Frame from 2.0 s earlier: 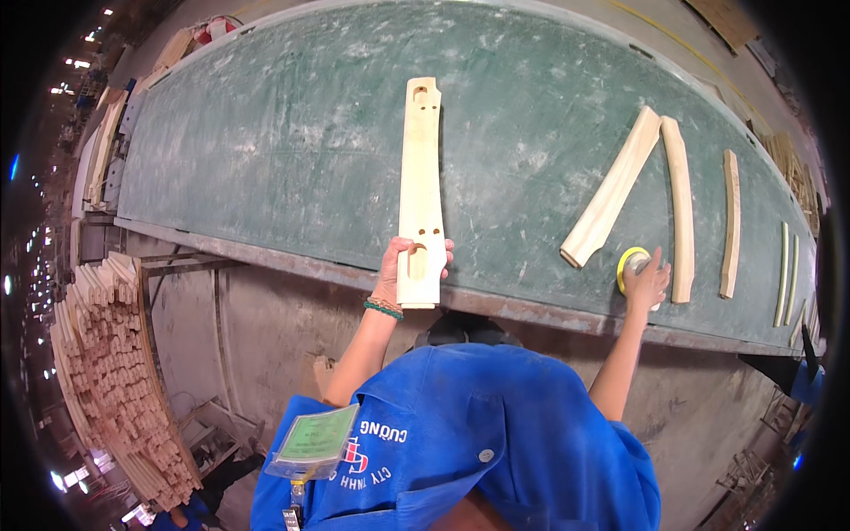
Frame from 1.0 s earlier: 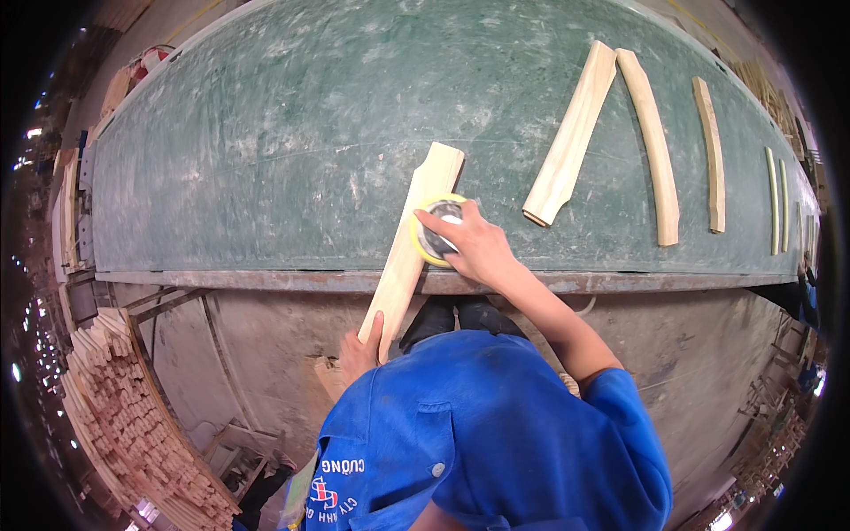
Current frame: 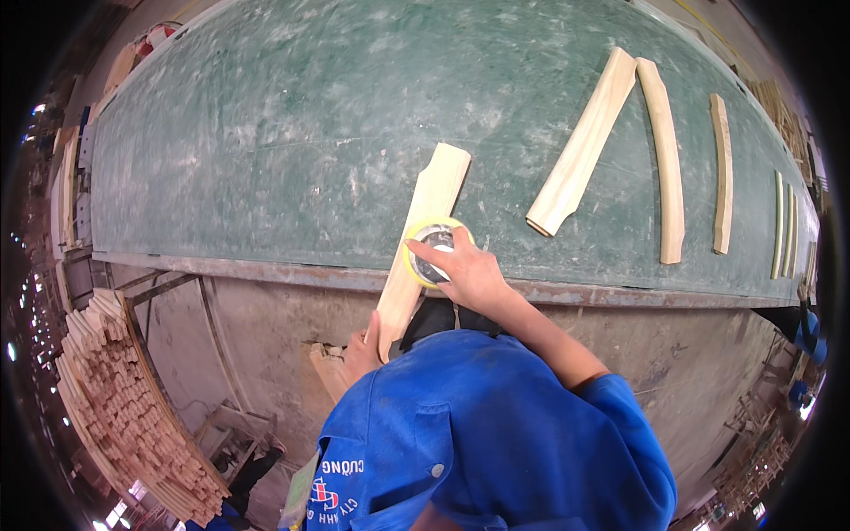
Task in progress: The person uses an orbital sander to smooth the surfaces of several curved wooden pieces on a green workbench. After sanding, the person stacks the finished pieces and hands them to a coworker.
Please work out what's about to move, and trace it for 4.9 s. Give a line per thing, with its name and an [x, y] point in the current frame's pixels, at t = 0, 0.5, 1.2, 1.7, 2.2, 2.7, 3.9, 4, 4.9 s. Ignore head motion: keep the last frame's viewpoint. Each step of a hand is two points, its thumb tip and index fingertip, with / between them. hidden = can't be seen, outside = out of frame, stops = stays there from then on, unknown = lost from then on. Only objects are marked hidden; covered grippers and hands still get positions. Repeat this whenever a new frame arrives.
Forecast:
orbital sander with yellow pad: [437, 251] [422, 231] [424, 275] [494, 258] [489, 242] hidden [618, 223] [618, 221] [606, 221]
curved pale wooden piece: [416, 246] [411, 263] [407, 256] [401, 206] [371, 293] [380, 301] [410, 218] [411, 216] [387, 201]
left hand: [391, 350]/[369, 311] [365, 341]/[379, 347] [366, 341]/[380, 344] [372, 303]/[357, 288] [380, 269]/[379, 272] [382, 272]/[380, 275] [377, 245]/[416, 241] [380, 239]/[418, 237] [397, 185]/[398, 165]
right hand: [445, 279]/[414, 239] [436, 256]/[403, 218] [445, 306]/[414, 268] [516, 274]/[510, 224] [533, 233]/[523, 187] [522, 216]/[505, 170] [616, 227]/[645, 199] [621, 224]/[649, 197] [540, 159]/[577, 127]

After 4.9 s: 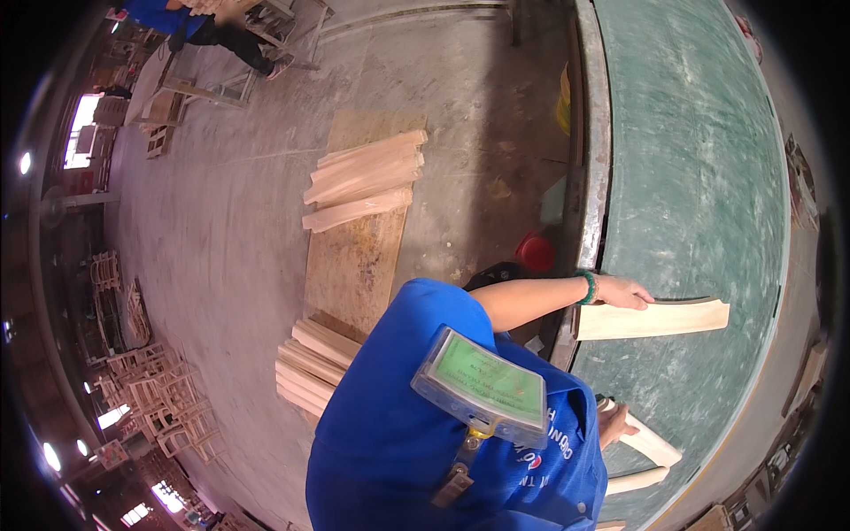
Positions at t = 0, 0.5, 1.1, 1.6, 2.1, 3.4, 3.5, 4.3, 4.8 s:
curved pale wooden piece: [655, 320] [667, 309] [674, 311] [674, 311] [674, 311] [670, 291] [669, 288] [664, 312] [667, 313]
curved pale wooden piece: [647, 441] [643, 456] [638, 397] [639, 358] [625, 381] [632, 359] stops
left hand: [648, 311]/[654, 304] [652, 331]/[664, 314] [607, 379]/[606, 369] [569, 306]/[571, 293] [534, 325]/[575, 318] [583, 279]/[613, 238] [582, 277]/[612, 238] [630, 290]/[635, 265] [632, 317]/[650, 286]
right hand: [625, 403]/[638, 428] [641, 451]/[641, 445] [609, 372]/[601, 348] [589, 373]/[590, 353] [620, 389]/[621, 369] [596, 395]/[608, 394] [590, 393]/[602, 391] [575, 409]/[586, 404] [565, 414]/[576, 409]

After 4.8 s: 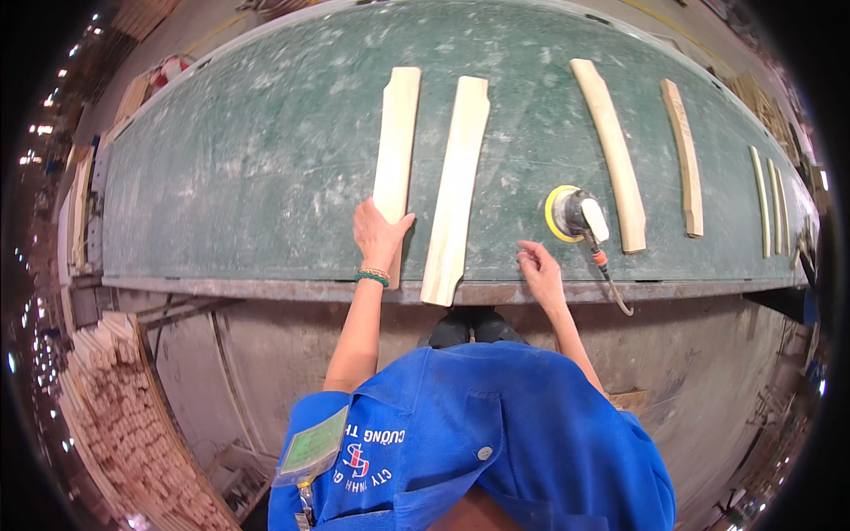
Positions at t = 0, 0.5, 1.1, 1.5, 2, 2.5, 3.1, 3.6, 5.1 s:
orbital sander with yellow pad: [574, 214] [574, 214] [574, 214] [568, 212] [639, 240] [634, 168] [629, 166] [582, 245] [613, 215]
curved pale wooden piece: [394, 170] [438, 176] [454, 177] stops
curved pale wooden piece: [615, 153] [615, 153] [660, 156] [653, 140] [622, 207] [625, 216] [616, 217] [624, 210] [600, 219]
left hand: [404, 215]/[372, 202] [450, 226]/[406, 202] [565, 240]/[545, 205] [557, 187]/[531, 171] [483, 246]/[484, 251] [496, 255]/[491, 258] [491, 253]/[497, 263] [480, 249]/[507, 252] [474, 263]/[499, 265]
right hand: [523, 258]/[520, 242] [548, 259]/[548, 243] [596, 212]/[610, 199] [559, 227]/[564, 185] [637, 260]/[642, 219] [626, 179]/[630, 143] [619, 176]/[623, 139] [590, 276]/[569, 241] [609, 238]/[594, 200]

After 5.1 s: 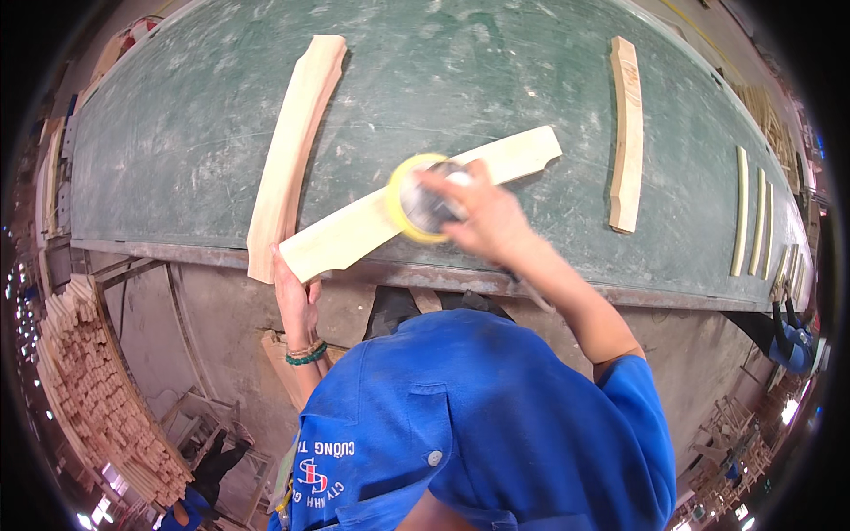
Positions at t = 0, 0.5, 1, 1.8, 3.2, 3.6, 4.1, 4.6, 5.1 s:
orbital sander with yellow pad: [432, 198] [529, 166] [535, 154] [565, 209] stops
curved pale wooden piece: [288, 153] [288, 153] [288, 153] [288, 153] [288, 153] [277, 149] [349, 162] [447, 158] [433, 143]
curved pale wooden piece: [414, 202] [430, 195] [425, 207] [410, 204] [267, 164] [386, 149] [393, 152] stops
left hand: [270, 244]/[309, 245] [292, 251]/[321, 251] [301, 257]/[314, 273] [419, 224]/[388, 199] [297, 195]/[276, 173] [277, 180]/[240, 162] [363, 198]/[328, 172] [374, 196]/[344, 168] [285, 189]/[251, 170]
right hand: [452, 224]/[424, 175] [525, 180]/[530, 136] [548, 169]/[546, 123] [567, 220]/[594, 177] [337, 191]/[280, 167] [411, 193]/[427, 144] [463, 166]/[468, 143] [457, 178]/[467, 146] [453, 154]/[451, 120]

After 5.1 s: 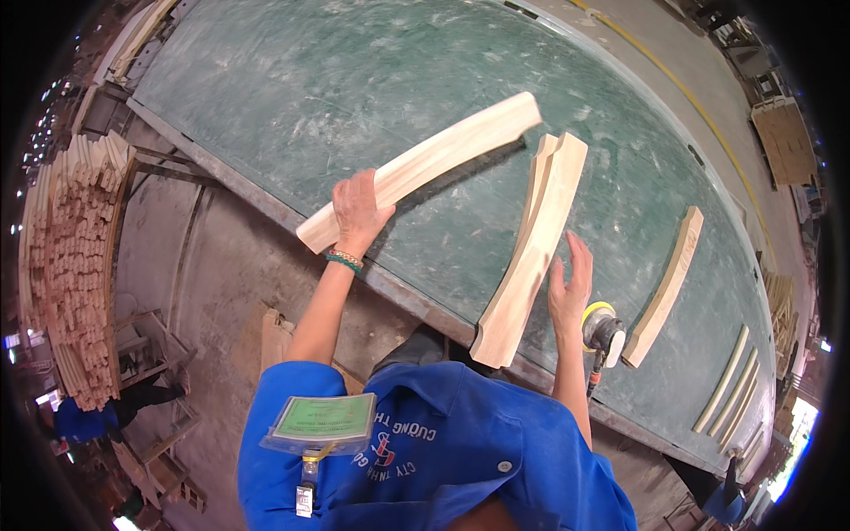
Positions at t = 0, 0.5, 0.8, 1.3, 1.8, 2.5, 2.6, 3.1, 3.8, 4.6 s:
orbital sander with yellow pad: [602, 331] [602, 331] [602, 331] [602, 331] [593, 341] [670, 396] [667, 386] [678, 332] [680, 329] [681, 321]
curved pale wooden piece: [418, 166] [524, 213] [539, 248] [537, 250] [540, 245] [523, 239] stops
curved pale wooden piece: [526, 232] [526, 232] [551, 259] [547, 277] hidden hidden hidden hidden hidden hidden
curved wooden piece with reddish marks: [671, 287] [671, 287] [671, 287] [671, 287] [671, 287] [646, 331] [636, 349] [625, 358] stops
left hand: [394, 204]/[378, 170] [484, 227]/[478, 174] [527, 264]/[514, 237] [527, 268]/[519, 241] [587, 271]/[590, 233] [589, 374]/[605, 333] [570, 393]/[592, 348] [560, 398]/[586, 354] stops
right hand: [559, 260]/[571, 234] [532, 298]/[566, 251] [539, 274]/[564, 259] [539, 295]/[569, 269] [585, 356]/[617, 331] [664, 406]/[687, 392] [657, 399]/[681, 380] [672, 337]/[689, 316] [674, 331]/[693, 313] [678, 323]/[695, 306]

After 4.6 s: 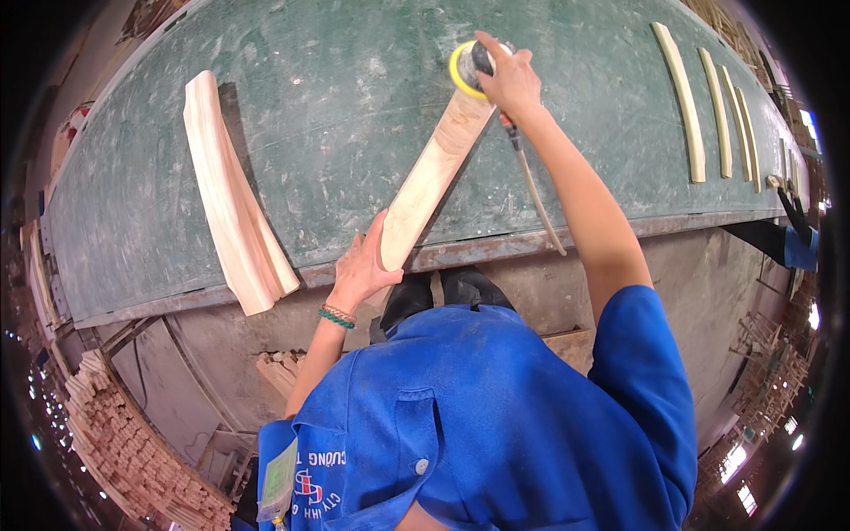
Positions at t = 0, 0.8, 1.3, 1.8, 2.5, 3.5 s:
orbital sander with yellow pad: [478, 68] [488, 136] [498, 132] [474, 80] [454, 86] [468, 117]
curved wooden piece with reddish marks: [430, 175] [428, 175] [432, 175] [426, 180] [419, 188] [419, 182]
right hand: [477, 74]/[476, 36] [497, 146]/[484, 103] [503, 147]/[494, 103] [475, 91]/[468, 52] [456, 97]/[442, 56] [476, 125]/[459, 83]

